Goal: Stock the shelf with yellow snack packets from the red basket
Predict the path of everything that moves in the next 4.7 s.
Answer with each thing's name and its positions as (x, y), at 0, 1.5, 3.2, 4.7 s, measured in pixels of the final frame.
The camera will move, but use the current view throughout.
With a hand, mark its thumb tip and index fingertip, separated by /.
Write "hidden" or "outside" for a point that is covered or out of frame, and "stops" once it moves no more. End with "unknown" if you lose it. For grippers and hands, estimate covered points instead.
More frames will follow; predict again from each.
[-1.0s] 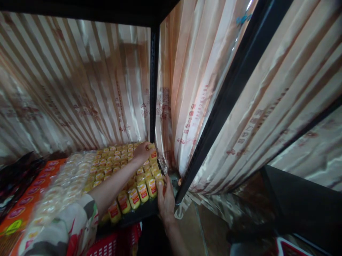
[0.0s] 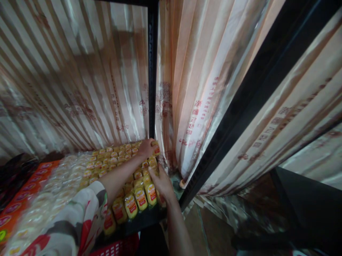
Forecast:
yellow snack packet: (155, 148) (157, 150) (157, 158) (156, 160)
left hand: (156, 146)/(155, 142) (157, 150)/(158, 148) (156, 156)/(157, 156) (160, 183)/(161, 183)
right hand: (151, 167)/(154, 161) (147, 165)/(152, 156) (159, 183)/(164, 172) (160, 198)/(166, 185)

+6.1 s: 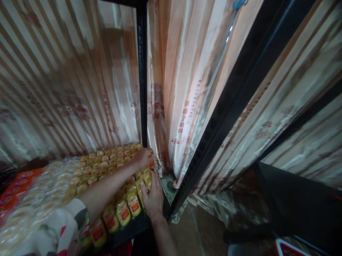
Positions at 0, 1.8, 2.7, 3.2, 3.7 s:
left hand: (150, 157)/(153, 155) (147, 173)/(148, 176) (150, 179)/(151, 177) (149, 182)/(152, 180) (148, 182)/(150, 179)
right hand: (144, 183)/(152, 172) (151, 197)/(157, 184) (153, 191)/(159, 179) (154, 194)/(158, 184) (153, 193)/(157, 182)

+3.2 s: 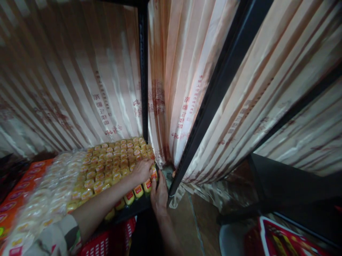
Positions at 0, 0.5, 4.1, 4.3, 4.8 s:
left hand: (150, 169)/(153, 168) (150, 169)/(151, 167) outside outside outside
right hand: (155, 179)/(158, 171) (154, 178)/(157, 169) outside/(108, 235) outside/(104, 241) outside

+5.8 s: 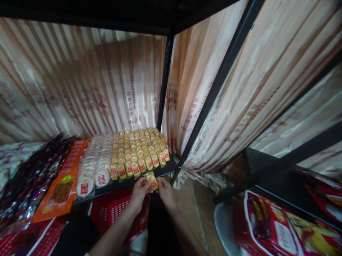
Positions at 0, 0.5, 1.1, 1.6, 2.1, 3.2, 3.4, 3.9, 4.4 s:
yellow snack packet: (152, 181) (165, 167) (168, 158) (165, 140) (167, 136) (169, 140) (168, 140) (168, 141) (168, 144)
right hand: (158, 177)/(155, 183) (168, 172)/(167, 166) (168, 162)/(170, 155) (168, 154)/(172, 149) (165, 151)/(170, 146) (161, 151)/(165, 146) stops

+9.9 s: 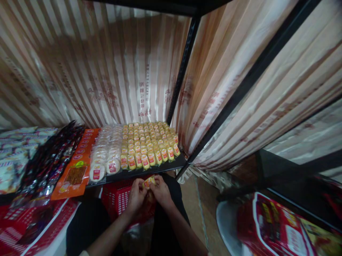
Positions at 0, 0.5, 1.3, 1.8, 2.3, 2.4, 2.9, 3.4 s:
yellow snack packet: (150, 183) (161, 179) (169, 157) (175, 139) (179, 139) (180, 140) (179, 143) hidden
left hand: (145, 187)/(145, 184) (159, 180)/(160, 177) (169, 156)/(167, 151) (175, 140)/(174, 136) (180, 139)/(179, 136) (179, 140)/(179, 137) (179, 143)/(178, 141) unknown
right hand: (151, 183)/(152, 180) (161, 176)/(161, 174) (178, 157)/(180, 151) (170, 153)/(176, 148) (169, 154)/(175, 148) (169, 154)/(175, 149) (170, 153)/(176, 149) (177, 151)/(179, 147)

